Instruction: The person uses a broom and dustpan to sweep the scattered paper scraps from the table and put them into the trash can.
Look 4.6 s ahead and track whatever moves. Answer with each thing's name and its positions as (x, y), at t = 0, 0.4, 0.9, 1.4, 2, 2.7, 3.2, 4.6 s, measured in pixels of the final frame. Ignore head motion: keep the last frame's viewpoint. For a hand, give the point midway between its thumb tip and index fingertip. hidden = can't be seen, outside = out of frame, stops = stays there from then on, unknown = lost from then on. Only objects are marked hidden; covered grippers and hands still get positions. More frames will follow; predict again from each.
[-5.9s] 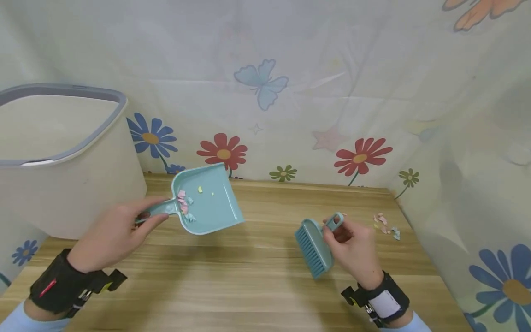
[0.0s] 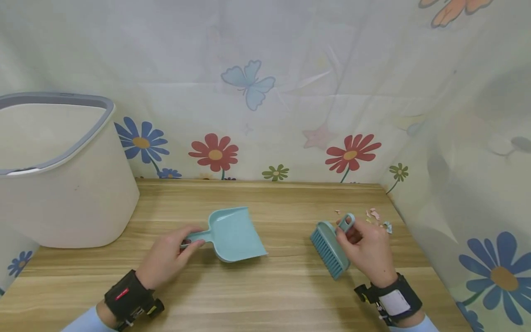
light blue dustpan: (234, 234) (244, 250) stops
light blue hand brush: (332, 247) (331, 247) (339, 242) (393, 218) (386, 208) (319, 203) (278, 229) (277, 228)
pile of pastel paper scraps: (377, 219) (377, 219) (377, 219) (377, 219) (373, 216) hidden hidden (269, 240)
left hand: (210, 233) (222, 244) (223, 246) (223, 248) stops
right hand: (341, 227) (342, 227) (352, 220) (406, 200) (394, 201) (322, 202) (279, 235) (277, 213)

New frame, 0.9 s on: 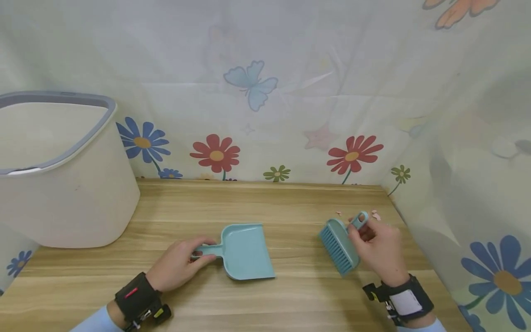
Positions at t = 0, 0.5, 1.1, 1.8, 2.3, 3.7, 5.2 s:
light blue hand brush: (341, 244) (395, 220) (388, 210) (320, 204) (279, 231) stops
pile of pastel paper scraps: (376, 215) (376, 215) (376, 219) hidden hidden (271, 242) (258, 246)
right hand: (354, 222) (408, 203) (396, 203) (324, 204) (280, 236) (279, 215) (283, 214)

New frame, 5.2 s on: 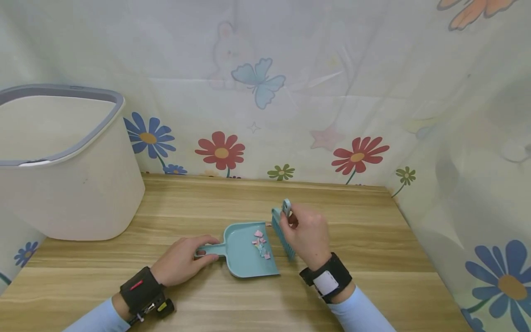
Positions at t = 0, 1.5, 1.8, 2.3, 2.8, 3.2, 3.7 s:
light blue dustpan: (248, 250) (247, 249) (246, 250) (246, 249) (244, 246) (239, 238) (228, 216)
light blue hand brush: (283, 231) (283, 233) (269, 238) (277, 235) (288, 233) (309, 234) (329, 236)
pile of pastel paper scraps: (261, 244) (256, 245) (249, 249) (242, 250) (240, 247) (236, 238) (224, 216)
left hand: (226, 248) (224, 247) (225, 247) (225, 246) (223, 243) (219, 236) (203, 219)
right hand: (288, 213) (284, 214) (283, 214) (290, 210) (302, 209) (324, 210) (344, 212)

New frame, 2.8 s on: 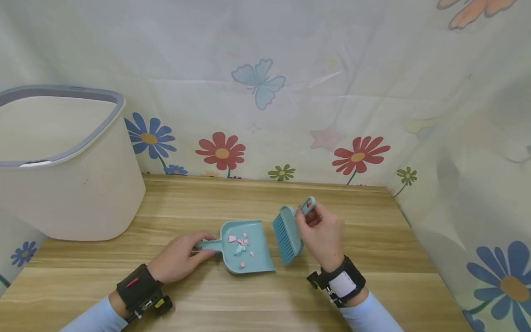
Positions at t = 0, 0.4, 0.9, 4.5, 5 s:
light blue dustpan: (244, 246) (240, 238) (228, 216) hidden hidden
light blue hand brush: (289, 233) (309, 234) (330, 236) (337, 239) (337, 239)
pile of pastel paper scraps: (241, 247) (237, 238) (225, 216) hidden hidden
left hand: (223, 243) (219, 236) (203, 219) unknown
right hand: (302, 209) (324, 210) (345, 213) (352, 217) (352, 217)

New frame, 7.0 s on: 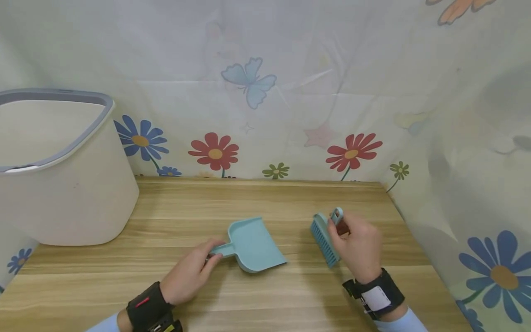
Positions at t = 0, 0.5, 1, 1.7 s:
light blue dustpan: (254, 245) (261, 256) (268, 260) (268, 260)
light blue hand brush: (325, 238) (287, 239) (274, 257) (272, 258)
left hand: (231, 246) (244, 271) (261, 300) (262, 303)
right hand: (333, 219) (294, 247) (268, 275) (260, 298)

